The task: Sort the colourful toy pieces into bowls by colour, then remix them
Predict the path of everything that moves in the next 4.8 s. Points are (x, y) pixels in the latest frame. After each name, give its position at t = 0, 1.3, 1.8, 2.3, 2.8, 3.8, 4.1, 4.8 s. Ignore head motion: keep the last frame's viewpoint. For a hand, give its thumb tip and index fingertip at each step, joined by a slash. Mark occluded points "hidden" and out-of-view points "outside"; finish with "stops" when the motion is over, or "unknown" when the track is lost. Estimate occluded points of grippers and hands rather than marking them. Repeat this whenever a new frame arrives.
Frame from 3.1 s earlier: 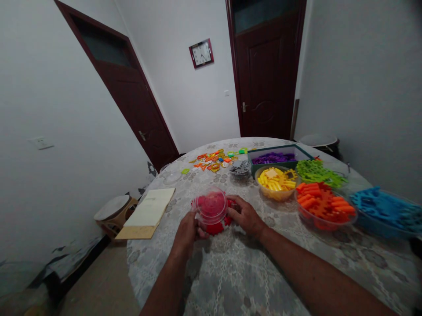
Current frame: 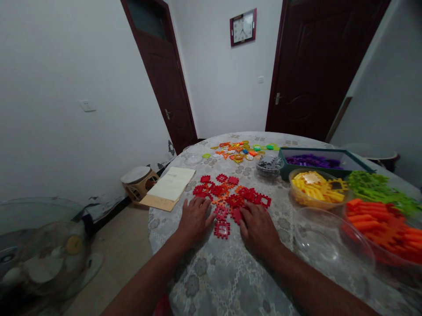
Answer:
small clear plastic bowl: (269, 168) (269, 168) (269, 165) (262, 179) (238, 193) (258, 169) (268, 173) (266, 173)
grey toy pieces: (269, 165) (269, 165) (270, 163) (263, 175) (232, 193) (245, 195) (245, 195) (243, 199)
left hand: (214, 215)/(213, 203) (252, 185)/(251, 182) (261, 170)/(259, 165) (251, 181)/(251, 185) (223, 197)/(224, 203) (247, 166)/(245, 170) (261, 172)/(259, 170) unknown
right hand: (242, 220)/(238, 212) (238, 218)/(236, 210) (238, 219)/(236, 211) (233, 241)/(224, 233) unknown

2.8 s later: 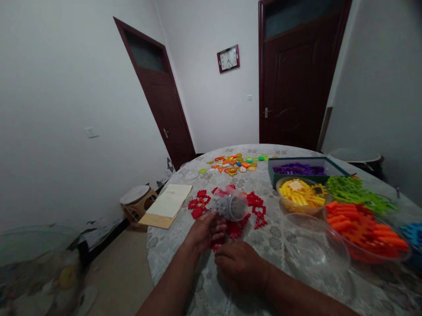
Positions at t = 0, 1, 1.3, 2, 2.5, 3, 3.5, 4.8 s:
small clear plastic bowl: (231, 205) (248, 181) (260, 184) stops
grey toy pieces: (224, 205) (232, 206) (232, 206) (231, 210) (230, 212) (236, 211) (229, 209) (223, 215)
left hand: (217, 210)/(219, 215) (237, 179)/(237, 182) (253, 183)/(251, 181) unknown

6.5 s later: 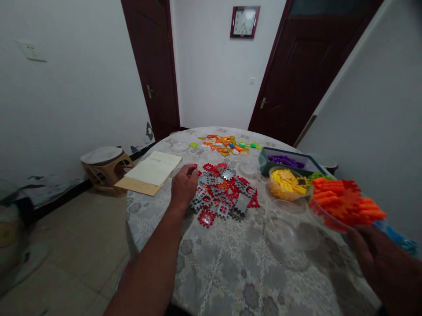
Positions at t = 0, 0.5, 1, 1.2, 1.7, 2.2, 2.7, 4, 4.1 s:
clear plastic tub: hidden (225, 189) (203, 185) (208, 176) (288, 163) (334, 211) (327, 218) stops
orange toy pieces: hidden (225, 186) (202, 185) (204, 185) (206, 189) (209, 186) stops
left hand: (197, 170)/(198, 168) (184, 170)/(190, 170) (178, 169)/(190, 172) (184, 171)/(193, 174) (196, 179)/(197, 174) (200, 180)/(201, 173) (210, 194)/(211, 184) (227, 189)/(227, 183) (226, 191)/(226, 185)

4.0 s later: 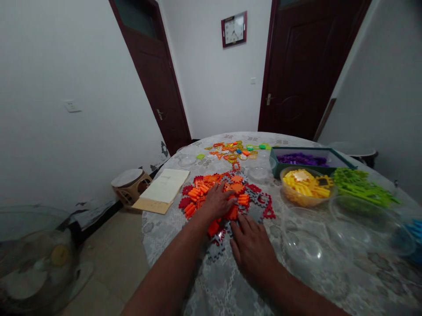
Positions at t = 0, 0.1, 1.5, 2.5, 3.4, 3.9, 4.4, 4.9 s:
orange toy pieces: (214, 197) (215, 197) (221, 199) (226, 196) (219, 194) (219, 201) stops
left hand: (236, 200)/(235, 192) (234, 202)/(234, 195) (205, 217)/(206, 204) unknown
right hand: (234, 238)/(230, 224) (235, 238)/(231, 224) (234, 241)/(232, 226) (233, 237)/(226, 221) (226, 251)/(220, 235) (232, 245)/(226, 230) stops

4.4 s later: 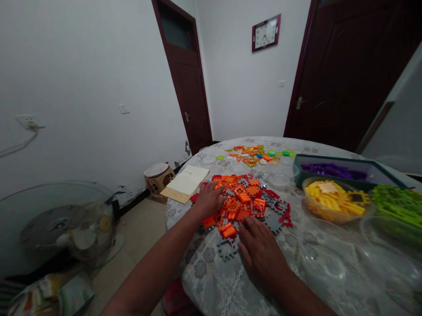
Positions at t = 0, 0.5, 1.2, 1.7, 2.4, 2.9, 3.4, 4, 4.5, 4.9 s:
clear plastic tub: outside outside outside outside outside outside (324, 209) (230, 194) (263, 173) (354, 216)
orange toy pieces: (234, 200) (232, 201) (230, 196) (231, 193) (225, 203) stops
blue toy pieces: outside outside outside outside outside outside (320, 207) (226, 193) (228, 198) (235, 195)
left hand: (224, 199)/(225, 189) (223, 199)/(222, 191) (245, 204)/(248, 194) (242, 217)/(247, 210) (260, 230)/(263, 218) (244, 231)/(245, 221) (208, 222)/(211, 214) (202, 222)/(205, 215) (214, 215)/(216, 203) (235, 212)/(233, 199)
right hand: (243, 242)/(238, 229) (242, 239)/(236, 226) (243, 239)/(237, 226) (379, 265)/(366, 236) outside outside (317, 237)/(318, 232) (238, 197)/(242, 200) (278, 191)/(275, 192) unknown

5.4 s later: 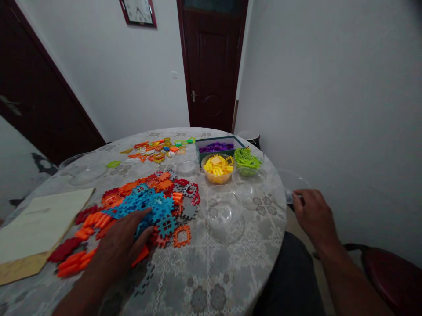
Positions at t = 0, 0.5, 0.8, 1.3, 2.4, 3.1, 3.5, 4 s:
clear plastic tub: (289, 187) (280, 183) (269, 186) stops
blue toy pieces: (144, 207) (140, 206) (146, 203) (147, 200) (140, 215) (139, 216) (138, 212) (138, 212)
left hand: (151, 228)/(150, 212) (143, 223)/(144, 211) (138, 215)/(142, 205) (144, 213)/(146, 207) (118, 285)/(112, 262) (135, 286)/(108, 248) (137, 274)/(111, 243) (153, 270)/(136, 235)
right hand: (294, 197)/(294, 195) (286, 191)/(285, 184) (233, 233)/(225, 222) (155, 250)/(150, 235) (165, 241)/(162, 227) (159, 252)/(153, 235) (180, 209)/(175, 205) unknown

